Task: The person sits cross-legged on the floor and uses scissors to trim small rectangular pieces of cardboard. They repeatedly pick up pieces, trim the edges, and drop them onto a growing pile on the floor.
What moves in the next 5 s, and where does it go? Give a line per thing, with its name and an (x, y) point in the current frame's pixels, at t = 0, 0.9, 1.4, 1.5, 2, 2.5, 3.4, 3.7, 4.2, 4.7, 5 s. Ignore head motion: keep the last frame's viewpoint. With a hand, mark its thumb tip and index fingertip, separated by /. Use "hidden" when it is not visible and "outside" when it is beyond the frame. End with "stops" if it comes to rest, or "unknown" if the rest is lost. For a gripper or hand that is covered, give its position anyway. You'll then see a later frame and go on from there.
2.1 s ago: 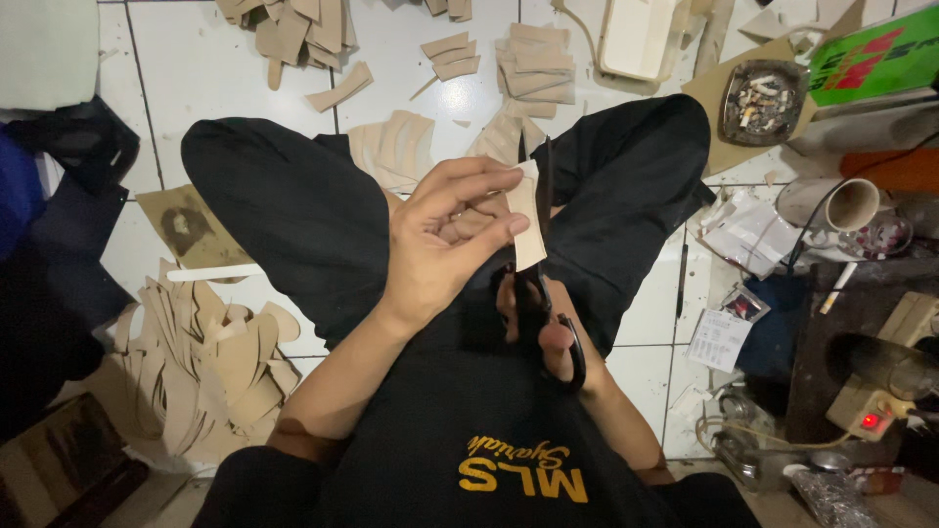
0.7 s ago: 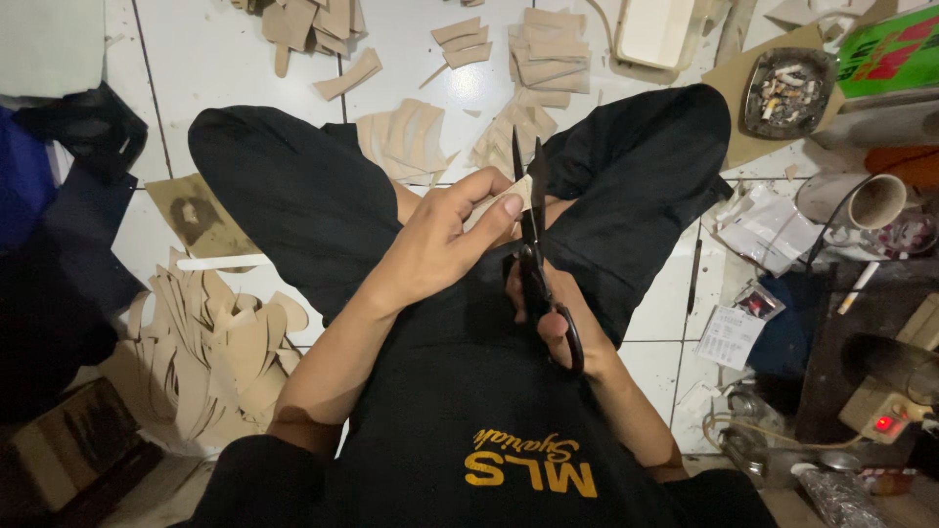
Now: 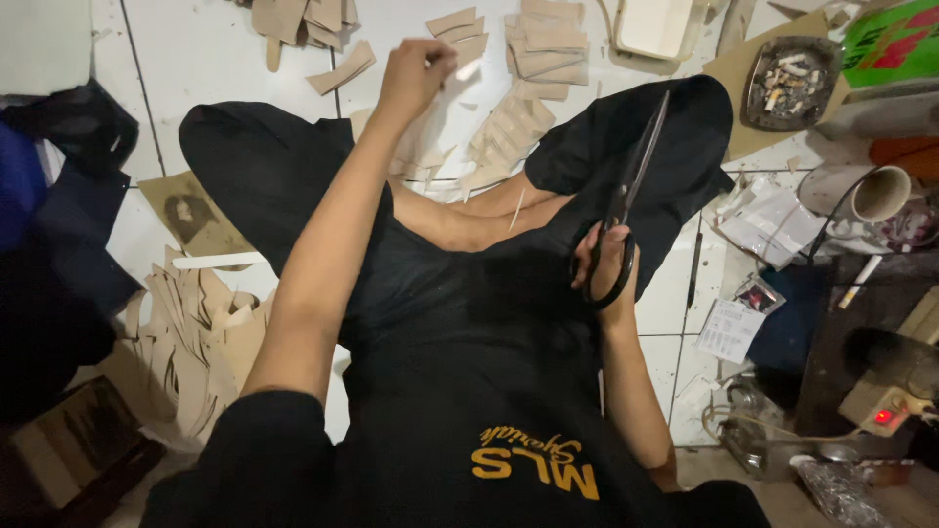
black scissors: (618, 210) (587, 203) (580, 172) (578, 174) (526, 256) (529, 263) (520, 261) (537, 237) (543, 207) (535, 229) (502, 258)
small beige cardboard piece: hidden (494, 150) (497, 231) (489, 214) (492, 191) (496, 202) (484, 209) (473, 291) (467, 210) (378, 145) (405, 127)
left hand: (453, 59)/(458, 69) (468, 177)/(489, 163) (513, 244)/(509, 232) (506, 226)/(512, 212) (500, 205)/(499, 221) (508, 216)/(501, 243) (498, 224)/(495, 242) (483, 325)/(459, 310) (467, 229)/(424, 187) (389, 172)/(359, 138) (395, 143)/(361, 93)
right hand: (624, 227)/(584, 247) (575, 218)/(553, 237) (503, 228)/(536, 200) (533, 228)/(551, 209) (538, 335)/(501, 278) (556, 354)/(498, 295) (519, 325)/(531, 311) (488, 307)/(501, 281) (484, 249)/(502, 232) (525, 273)/(522, 263) (501, 301)/(487, 279)

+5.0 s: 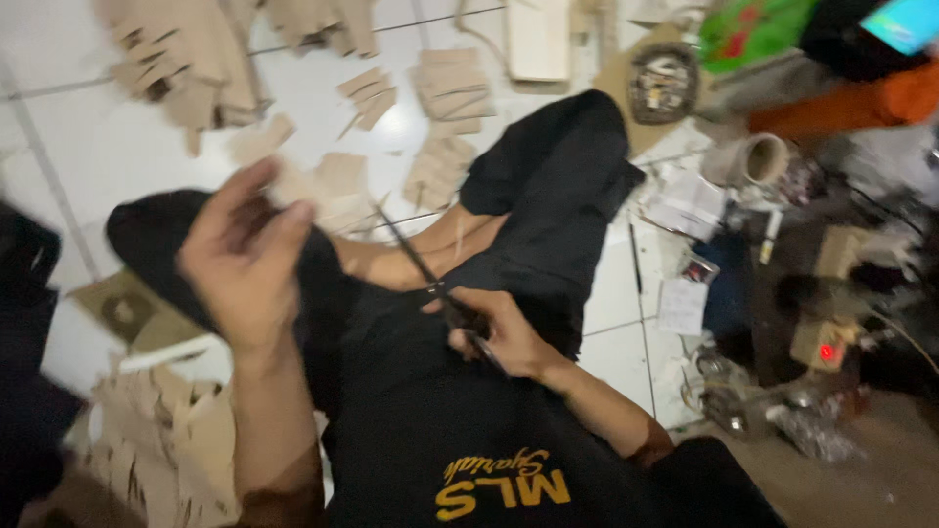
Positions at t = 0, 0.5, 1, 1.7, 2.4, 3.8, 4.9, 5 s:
black scissors: (436, 290) (444, 304) (435, 301) (445, 301) (446, 300) (461, 287) (446, 300) (443, 295)
small beige cardboard piece: (311, 191) (350, 192) (365, 210) (385, 217) (400, 238) (361, 238) (368, 273) (368, 271)
left hand: (304, 206)/(262, 168) (369, 225)/(343, 179) (386, 248)/(357, 199) (402, 257)/(377, 205) (400, 252)/(379, 209) (372, 240)/(366, 221) (405, 279)/(399, 289) (405, 278)/(400, 287)
right hand: (443, 331)/(428, 314) (465, 356)/(421, 323) (463, 360)/(406, 304) (482, 366)/(452, 350) (479, 366)/(450, 352) (480, 355)/(457, 340) (488, 376)/(474, 348) (479, 369)/(476, 349)

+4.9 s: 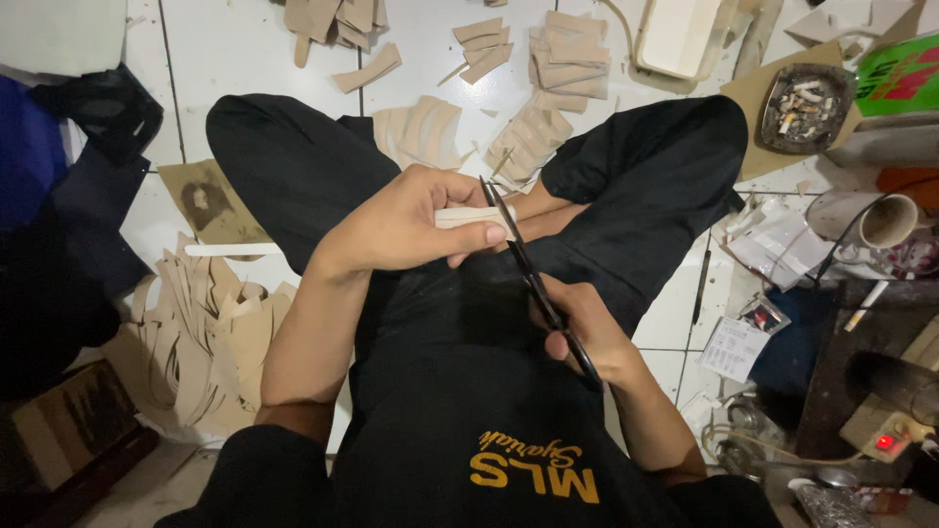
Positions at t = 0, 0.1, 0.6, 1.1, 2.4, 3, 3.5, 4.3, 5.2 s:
black scissors: (527, 268) (524, 263) (621, 196) (611, 183) (536, 261) (543, 227) (590, 220) (586, 209) (535, 243)
small beige cardboard piece: (471, 219) (472, 217) (497, 147) (508, 178) (518, 205) (507, 184) (475, 54) (492, 60) (492, 60)
small beige cardboard piece: hidden hidden hidden hidden hidden hidden hidden (515, 140) (509, 91)
left hand: (506, 235)/(495, 243) (508, 234)/(497, 242) (497, 170)/(482, 157) (503, 200)/(464, 149) (516, 205)/(498, 158) (503, 178)/(474, 124) (472, 60)/(474, 54) (504, 151)/(502, 135) (508, 128)/(498, 72)
right hand: (555, 355)/(537, 324) (546, 345)/(538, 326) (531, 247)/(550, 223) (539, 236)/(538, 216) (563, 341)/(502, 307) (553, 273)/(514, 279) (597, 241)/(564, 261) (591, 224)/(560, 249) (555, 302)/(512, 274)

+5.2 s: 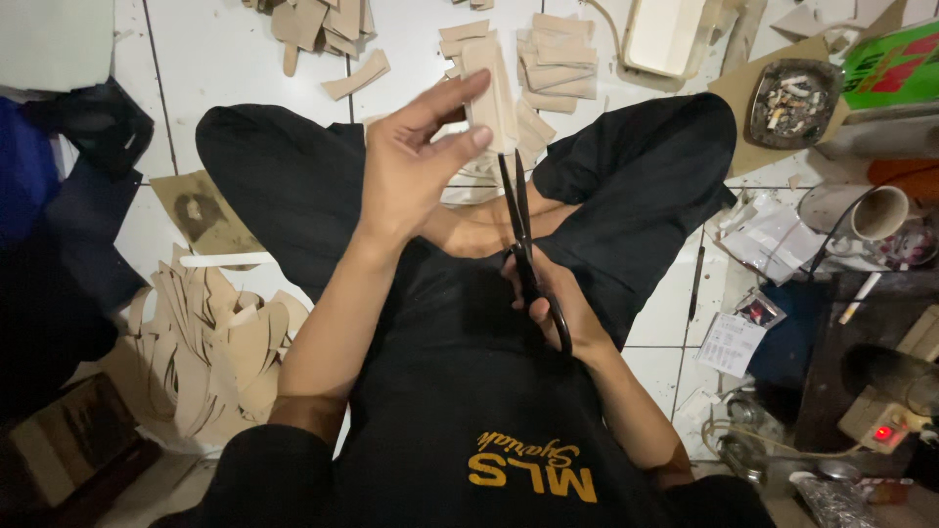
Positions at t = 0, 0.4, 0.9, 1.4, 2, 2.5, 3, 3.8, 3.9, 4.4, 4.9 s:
black scissors: (524, 246) (532, 249) (534, 252) (541, 255) (554, 264) (551, 240) (526, 255) (528, 257) (527, 257) (551, 242) (610, 182)
small beige cardboard piece: (490, 97) (510, 146) (521, 149) (530, 177) (551, 210) (515, 202) (485, 209) (479, 212) (477, 212) (453, 172) (522, 197)
left hand: (491, 133)/(479, 78) (510, 189)/(492, 120) (521, 191)/(498, 120) (529, 197)/(517, 146) (550, 227)/(545, 174) (501, 205)/(511, 133) (483, 212)/(493, 197) (507, 214)/(498, 227) (508, 216)/(499, 226) (472, 154)/(467, 131) (517, 220)/(508, 192)
right hand: (543, 306)/(503, 277) (563, 329)/(495, 278) (557, 335)/(509, 300) (572, 331)/(497, 285) (566, 325)/(506, 294) (574, 324)/(516, 288) (544, 334)/(505, 285) (565, 348)/(511, 297) (563, 344)/(522, 307) (557, 290)/(532, 285) (527, 232)/(551, 218)

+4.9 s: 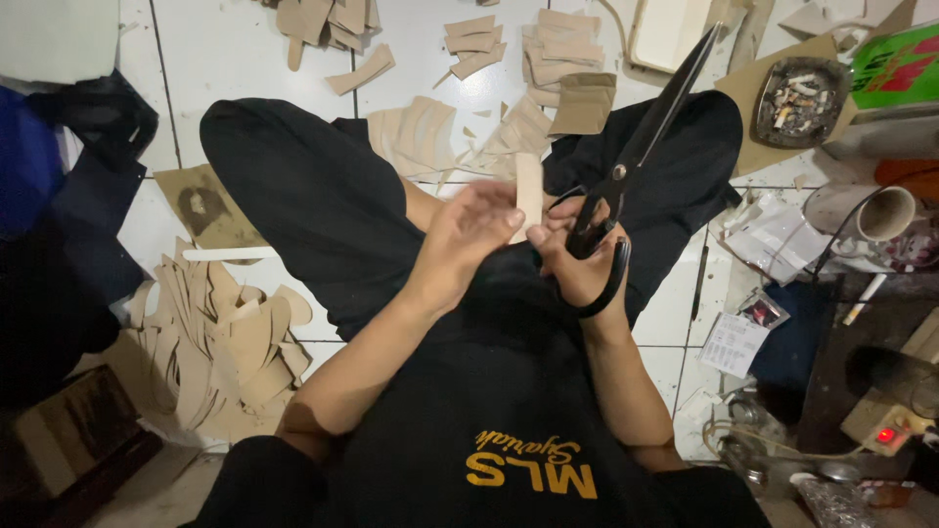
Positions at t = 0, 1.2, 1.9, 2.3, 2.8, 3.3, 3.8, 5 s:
black scissors: (616, 179) (533, 255) (540, 251) (542, 255) (530, 249) (536, 244) (575, 224) (568, 198)
small beige cardboard piece: (528, 194) (513, 170) (531, 190) (534, 198) (502, 196) (506, 199) (459, 140) (485, 67)
left hand: (522, 216)/(514, 188) (510, 191)/(492, 140) (533, 219)/(514, 159) (531, 226)/(521, 169) (475, 205)/(503, 191) (487, 206)/(511, 189) (453, 137)/(443, 127) (512, 237)/(519, 208)
right hand: (532, 229)/(556, 215) (522, 316)/(493, 276) (559, 329)/(501, 286) (551, 330)/(516, 306) (555, 338)/(501, 284) (563, 326)/(511, 298) (577, 233)/(551, 266) (520, 254)/(541, 236)

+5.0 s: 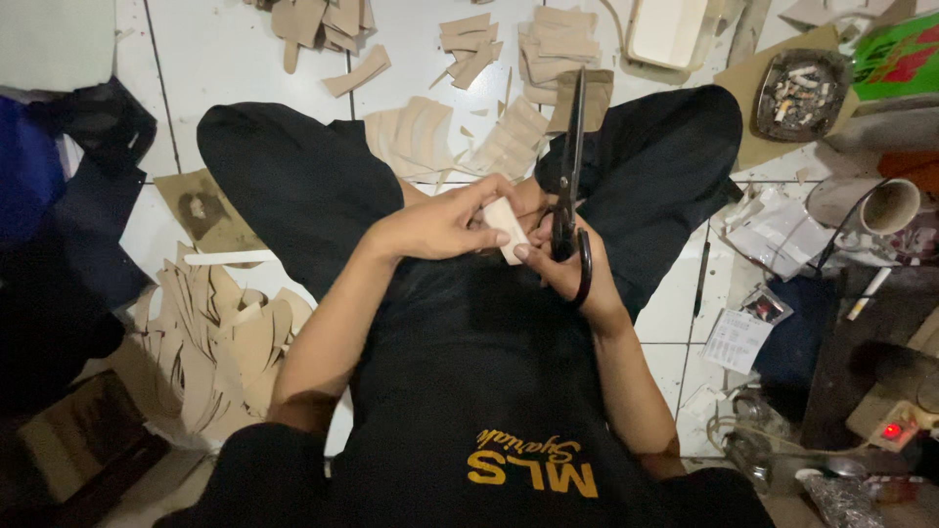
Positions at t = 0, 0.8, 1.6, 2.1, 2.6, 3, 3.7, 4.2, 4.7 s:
black scissors: (566, 198) (526, 255) (532, 258) (527, 259) (532, 259) (535, 262) (635, 176) (648, 158) (563, 216)
small beige cardboard piece: (506, 230) (483, 131) (506, 155) (499, 162) (516, 190) (526, 206) (522, 208) (522, 207) (469, 177)
left hand: (510, 238)/(517, 209) (491, 171)/(473, 130) (507, 187)/(486, 144) (488, 168)/(474, 129) (513, 197)/(500, 157) (526, 210)/(513, 167) (520, 214)/(503, 206) (536, 239)/(515, 234) (486, 172)/(465, 153)
right hand: (518, 255)/(539, 237) (540, 310)/(494, 274) (562, 338)/(495, 275) (551, 344)/(507, 313) (564, 347)/(503, 306) (563, 337)/(504, 302) (542, 226)/(569, 206) (539, 221)/(566, 201) (569, 280)/(517, 242)

